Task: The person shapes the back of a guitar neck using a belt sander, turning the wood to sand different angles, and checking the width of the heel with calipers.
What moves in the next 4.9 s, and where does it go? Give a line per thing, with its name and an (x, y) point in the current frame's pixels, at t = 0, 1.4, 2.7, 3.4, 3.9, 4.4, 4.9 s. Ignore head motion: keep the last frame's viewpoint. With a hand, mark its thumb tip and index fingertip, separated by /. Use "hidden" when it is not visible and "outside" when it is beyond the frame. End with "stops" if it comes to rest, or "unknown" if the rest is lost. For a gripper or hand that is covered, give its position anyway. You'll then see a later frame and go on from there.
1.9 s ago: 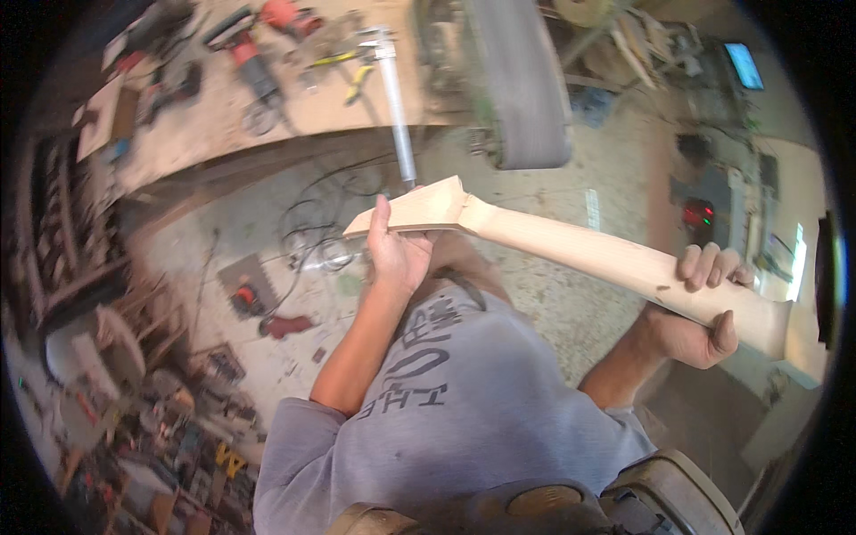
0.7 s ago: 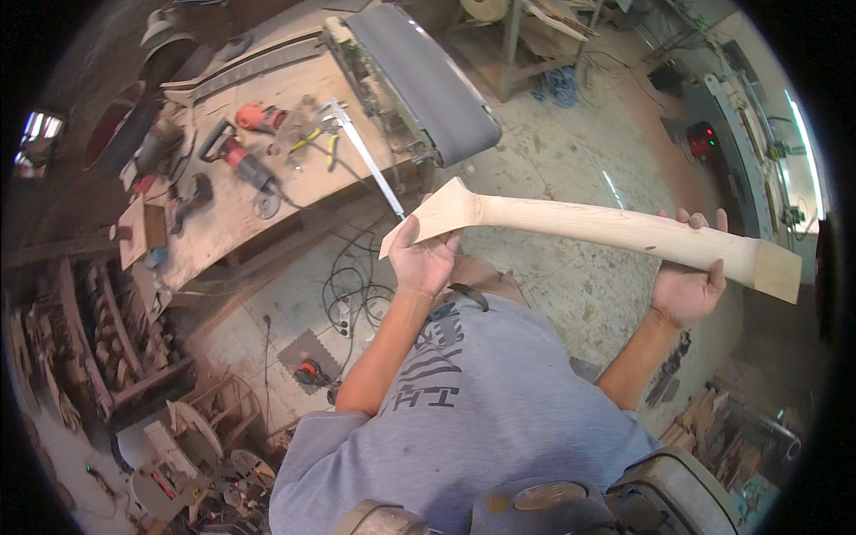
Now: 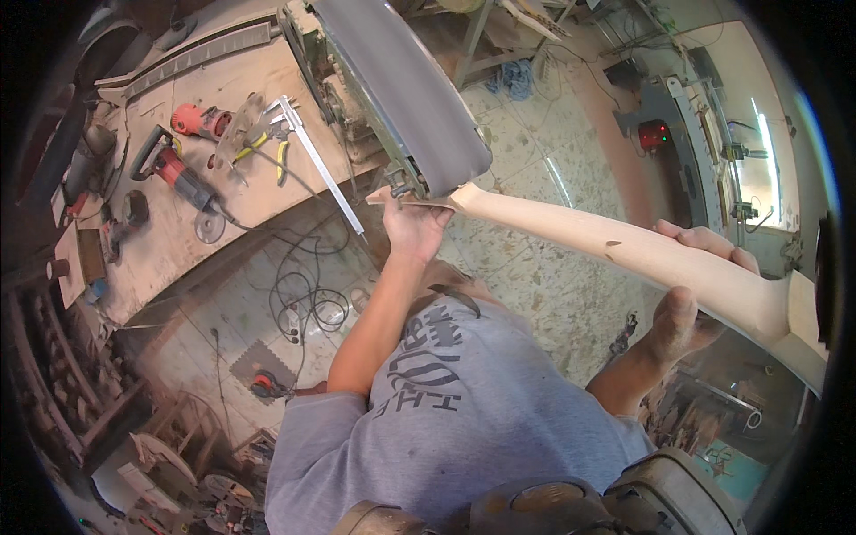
pale wooden guitar neck: (582, 233) (579, 179) (570, 166) (567, 164) (567, 219) (368, 326) (170, 385)
left hand: (389, 186)/(427, 173) (413, 191)/(441, 175) (411, 191)/(439, 174) (404, 197)/(433, 180) (369, 238)/(413, 217) (283, 328)/(310, 315) (148, 370)/(160, 360)
right hand: (677, 290)/(736, 234) (693, 155)/(711, 108) (675, 118)/(673, 98) (675, 130)/(664, 82) (706, 242)/(703, 185) (431, 347)/(414, 309) (347, 195)/(362, 182)

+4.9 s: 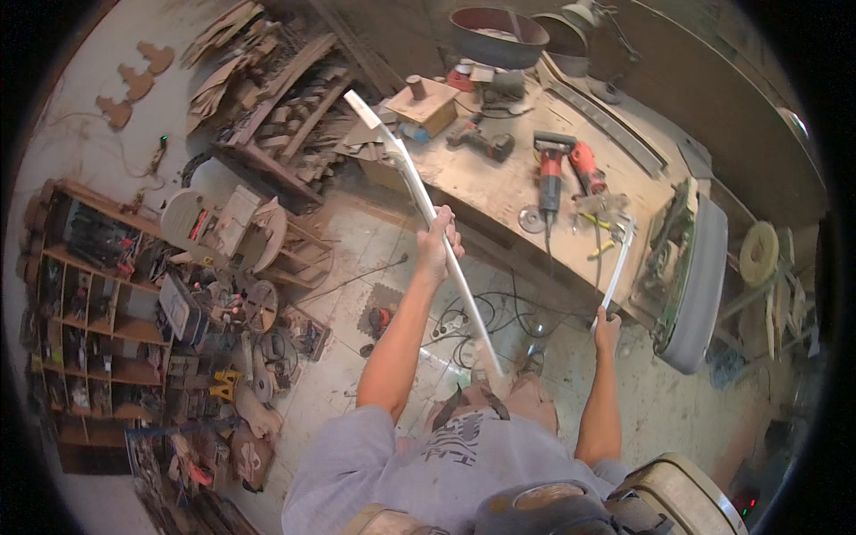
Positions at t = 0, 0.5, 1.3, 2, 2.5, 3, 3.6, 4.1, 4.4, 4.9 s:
pale wooden guitar neck: (436, 230) (397, 268) (437, 383) (444, 392) (457, 394) (464, 393) (466, 392) (465, 396) (469, 397) (478, 391)
long steel calipers: (615, 274) (606, 272) (551, 335) (569, 378) (579, 383) (591, 378) (593, 373) (590, 372) (588, 371) (594, 365)
left hand: (445, 206)/(451, 216) (411, 248)/(415, 263) (452, 388)/(442, 397) (459, 400)/(446, 399) (471, 393)/(460, 416) (471, 392)/(464, 419) (473, 391)/(465, 418) (473, 393)/(468, 412) (480, 392)/(469, 420) (487, 389)/(475, 417)
right hand: (601, 310)/(611, 314) (598, 280)/(593, 283) (555, 346)/(571, 324) (556, 368)/(573, 341) (552, 362)/(561, 338) (556, 354)/(565, 332) (553, 350)/(561, 332) (550, 353)/(559, 337) (550, 355)/(558, 338) (557, 349)/(565, 334)

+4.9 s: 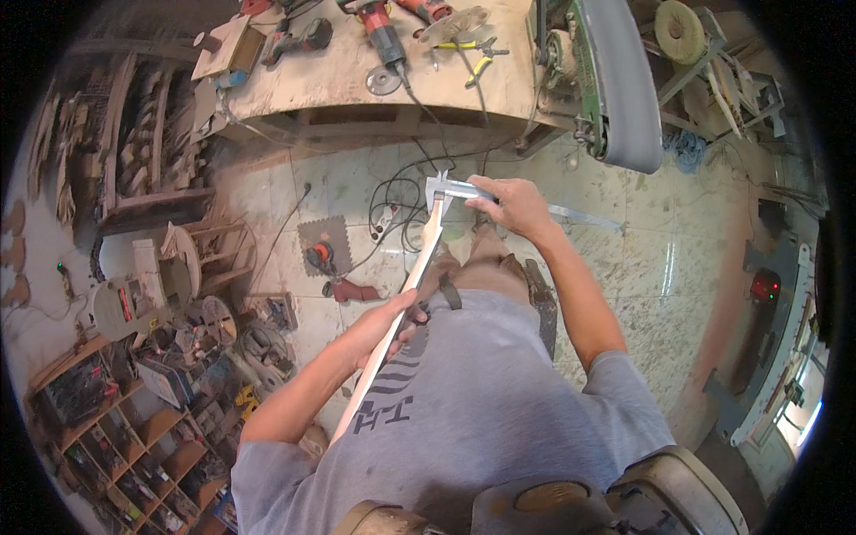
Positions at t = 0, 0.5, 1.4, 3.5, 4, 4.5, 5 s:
pale wooden guitar neck: (405, 294) (383, 254) (383, 219) (690, 285) (693, 273) (694, 270) (696, 263)
long steel calipers: (524, 203) (496, 124) (493, 89) stops
left hand: (412, 288)/(420, 321) (405, 262)/(380, 259) (409, 228)/(379, 217) (572, 146)/(591, 150) (575, 155)/(589, 154) stops
right hand: (472, 203)/(475, 182) (494, 79)/(510, 63) (429, 117)/(433, 102) (709, 287)/(734, 287) (724, 255)/(744, 264) (724, 241)/(743, 248) (726, 239)/(753, 247)

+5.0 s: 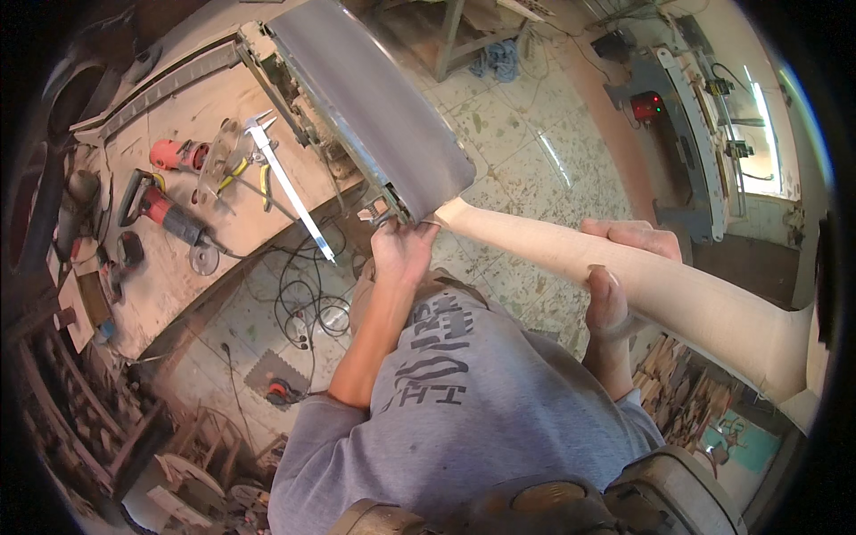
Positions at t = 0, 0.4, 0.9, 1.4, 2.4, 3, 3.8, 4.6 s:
pale wooden guitar neck: (568, 251) (573, 240) (580, 230) (584, 218) (474, 285) (390, 333) (179, 415) (320, 446)
long steel calipers: (288, 186) (288, 186) (288, 186) (288, 186) (288, 186) (288, 186) (293, 176) (234, 336)
left hand: (394, 209)/(410, 194) (397, 204)/(412, 189) (396, 198)/(414, 187) (398, 200)/(411, 185) (399, 313)/(372, 302) (333, 368)/(325, 331) (170, 395)/(176, 397) (303, 428)/(330, 428)
right hand: (583, 269)/(624, 229) (596, 243)/(623, 219) (599, 231)/(622, 215) (600, 213)/(613, 212) (549, 244)/(530, 241) (471, 313)/(453, 284) (310, 192)/(320, 203) (285, 319)/(288, 301)

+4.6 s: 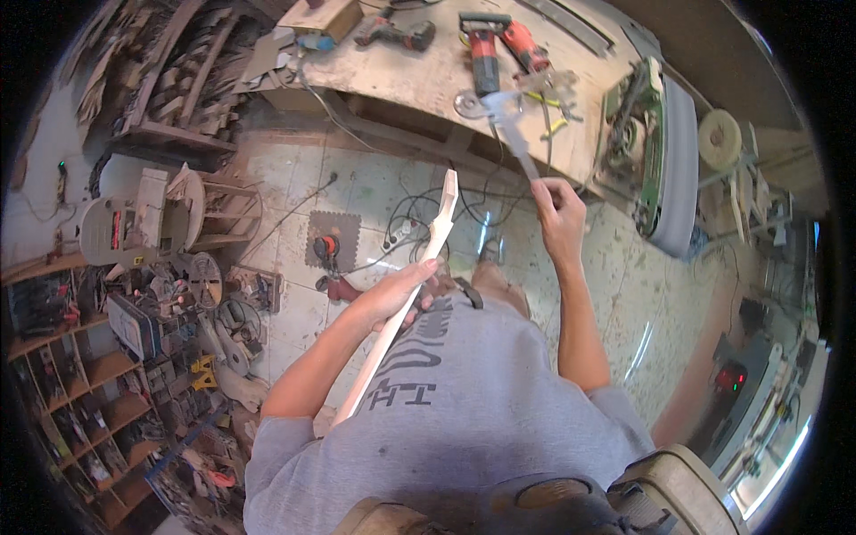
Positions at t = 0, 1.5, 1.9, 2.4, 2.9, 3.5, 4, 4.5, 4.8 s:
pale wooden guitar neck: (413, 288) (421, 305) (424, 306) (430, 303) (432, 304) (436, 300) (438, 297) (429, 268) (435, 273)
long steel calipers: (519, 150) (570, 271) (569, 267) (567, 260) (567, 258) (569, 257) (572, 256) (582, 257) (577, 276)
left hand: (434, 259)/(435, 287) (449, 282)/(447, 310) (451, 279)/(448, 310) (452, 278)/(448, 313) (454, 278)/(450, 312) (456, 274)/(452, 310) (457, 272)/(455, 307) (451, 275)/(432, 256) (452, 272)/(437, 261)
right hand: (535, 189)/(540, 186) (522, 248)/(524, 219) (518, 248)/(522, 220) (516, 243)/(518, 220) (518, 242)/(521, 221) (519, 242)/(523, 220) (521, 241)/(529, 220) (553, 221)/(569, 196) (541, 242)/(551, 217)

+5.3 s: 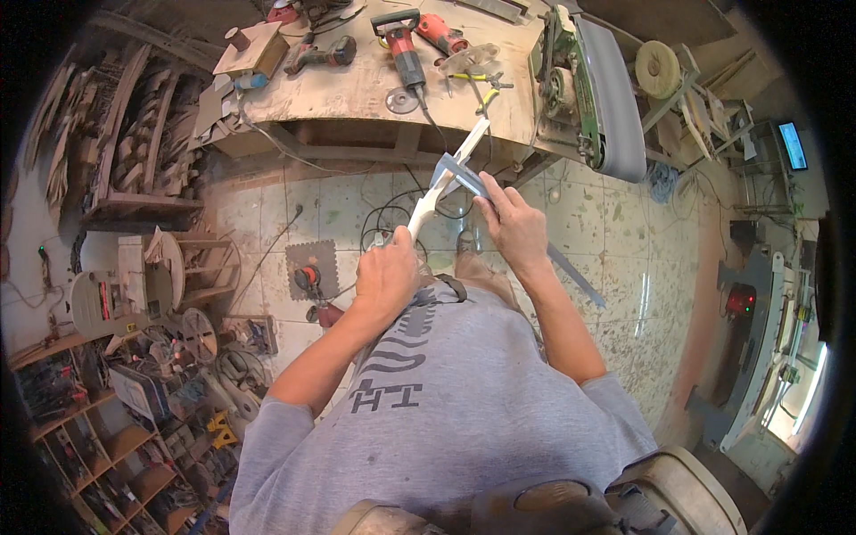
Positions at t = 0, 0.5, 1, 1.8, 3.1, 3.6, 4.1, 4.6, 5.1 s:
pale wooden guitar neck: (396, 258) (400, 258) (402, 260) (404, 261) (384, 237) (381, 175) (367, 86) (554, 225) (672, 281)
long steel calipers: (524, 225) (525, 226) (528, 227) (526, 227) (501, 155) (494, 107) stops
left hand: (411, 251)/(398, 249) (406, 256)/(401, 252) (411, 256)/(401, 252) (414, 253)/(402, 251) (397, 222)/(378, 226) (384, 146)/(387, 153) (363, 40)/(365, 52) (503, 178)/(516, 185) (537, 179)/(568, 188)
right hand: (480, 201)/(485, 175) (476, 203)/(480, 179) (478, 204)/(483, 181) (477, 206)/(482, 184) (502, 118)/(505, 106) (495, 84)/(506, 78) (423, 251)/(418, 244) (596, 268)/(610, 230) (685, 299)/(694, 293)

